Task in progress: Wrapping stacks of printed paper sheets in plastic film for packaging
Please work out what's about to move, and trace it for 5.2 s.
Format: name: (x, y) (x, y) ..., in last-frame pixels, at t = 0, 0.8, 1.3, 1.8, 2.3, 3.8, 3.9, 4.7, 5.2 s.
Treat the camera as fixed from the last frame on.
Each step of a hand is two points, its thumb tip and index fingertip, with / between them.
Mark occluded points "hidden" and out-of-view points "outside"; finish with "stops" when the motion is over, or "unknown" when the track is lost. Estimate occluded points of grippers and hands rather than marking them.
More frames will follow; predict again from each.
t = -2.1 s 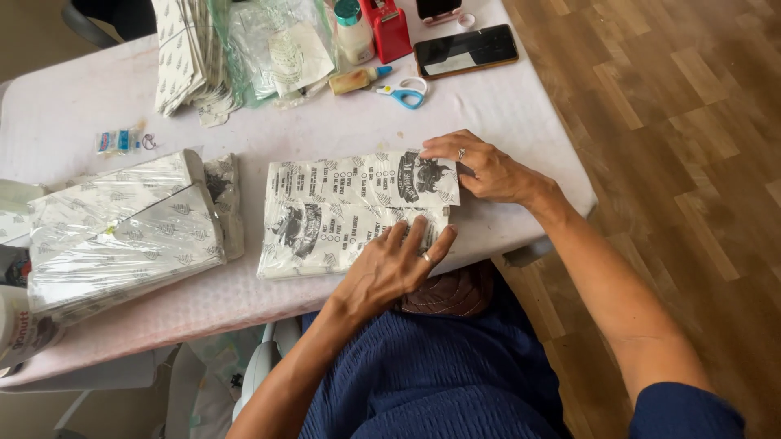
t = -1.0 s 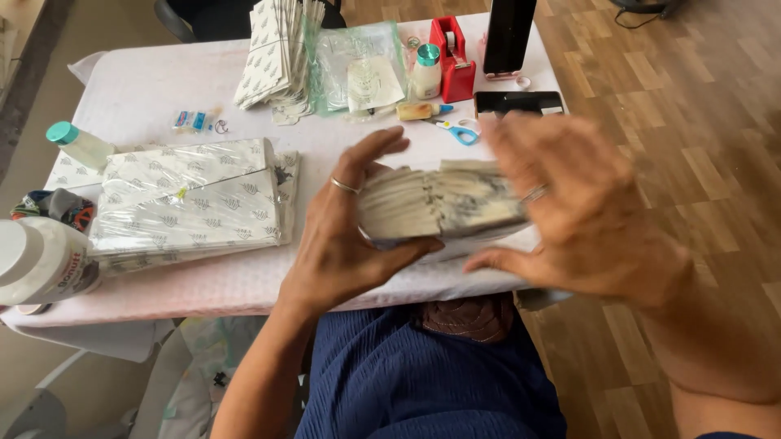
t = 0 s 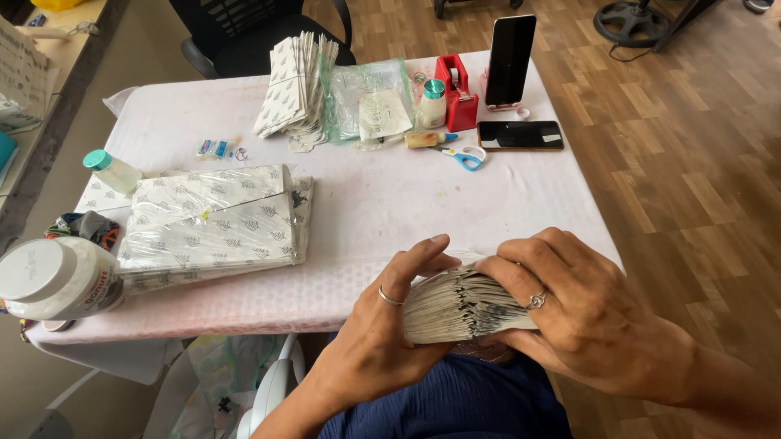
plastic-wrapped stack of paper sheets with black logos: (461, 300) (469, 288) (469, 284) (470, 314) (472, 313) (466, 314) (468, 314) (479, 318) (472, 309)
left hand: (458, 329)/(439, 243) (452, 307)/(454, 272) (444, 301)/(442, 271) (450, 353)/(459, 346) (435, 373)/(459, 355) (425, 357)/(450, 322) (421, 359)/(450, 320) (423, 361)/(455, 323) (443, 331)/(453, 292)
right hand: (484, 327)/(482, 261) (480, 305)/(491, 266) (473, 294)/(495, 249) (491, 342)/(499, 294) (508, 358)/(509, 355) (503, 341)/(491, 307) (488, 396)/(497, 308) (504, 328)/(492, 320) (482, 306)/(508, 295)

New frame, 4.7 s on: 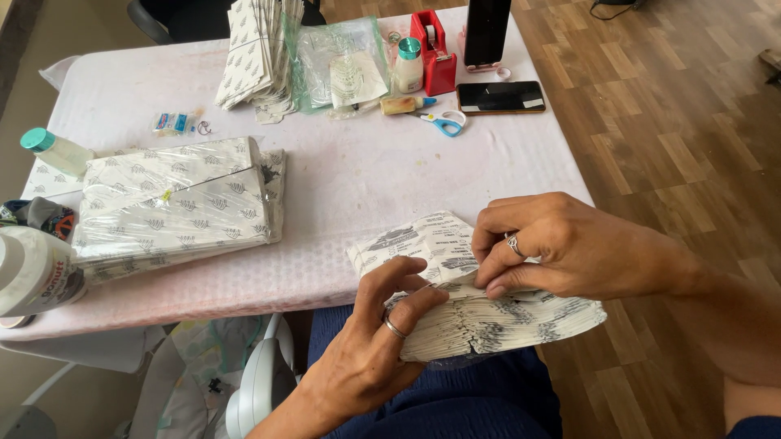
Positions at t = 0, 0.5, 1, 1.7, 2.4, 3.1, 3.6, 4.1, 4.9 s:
plastic-wrapped stack of paper sheets with black logos: (461, 288) (454, 279) (459, 257) (451, 262) (434, 200) (418, 193) stops
left hand: (406, 334)/(436, 294) (424, 303)/(432, 262) (404, 282)/(443, 229) (403, 290)/(439, 238) (425, 212)/(419, 141) (433, 203)/(384, 111) (411, 209)/(378, 65) (390, 224)/(343, 84) (395, 213)/(344, 103)
right hand: (487, 296)/(474, 289) (463, 275)/(490, 262) (481, 224)/(488, 223) (471, 326)/(459, 252) (447, 193)/(467, 166) (427, 186)/(390, 109) (420, 188)/(383, 123) (425, 190)/(379, 125) (362, 123)/(369, 129)

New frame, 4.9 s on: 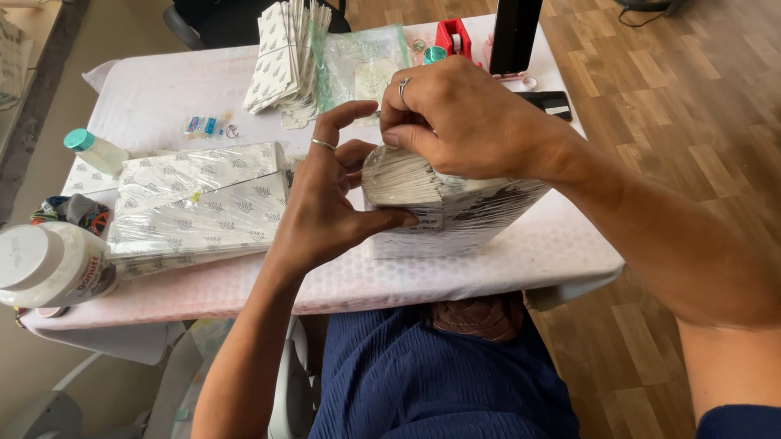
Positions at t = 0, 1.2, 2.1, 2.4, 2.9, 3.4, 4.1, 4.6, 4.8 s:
plastic-wrapped stack of paper sheets with black logos: (442, 205) (439, 209) (439, 203) (439, 205) (422, 201) (427, 205) (444, 202) (450, 191) (450, 190)
left hand: (421, 223)/(376, 113) (418, 216)/(368, 110) (413, 220)/(363, 114) (409, 211)/(358, 112) (404, 204)/(348, 111) (406, 206)/(350, 109) (442, 197)/(422, 133) (439, 174)/(413, 132) (419, 163)/(417, 137)
right hand: (391, 132)/(398, 138) (390, 166)/(383, 146) (379, 139)/(388, 143) (388, 136)/(403, 140) (383, 252)/(372, 139) (392, 240)/(379, 142) (459, 203)/(450, 128) (500, 199)/(591, 46) (452, 261)/(490, 220)

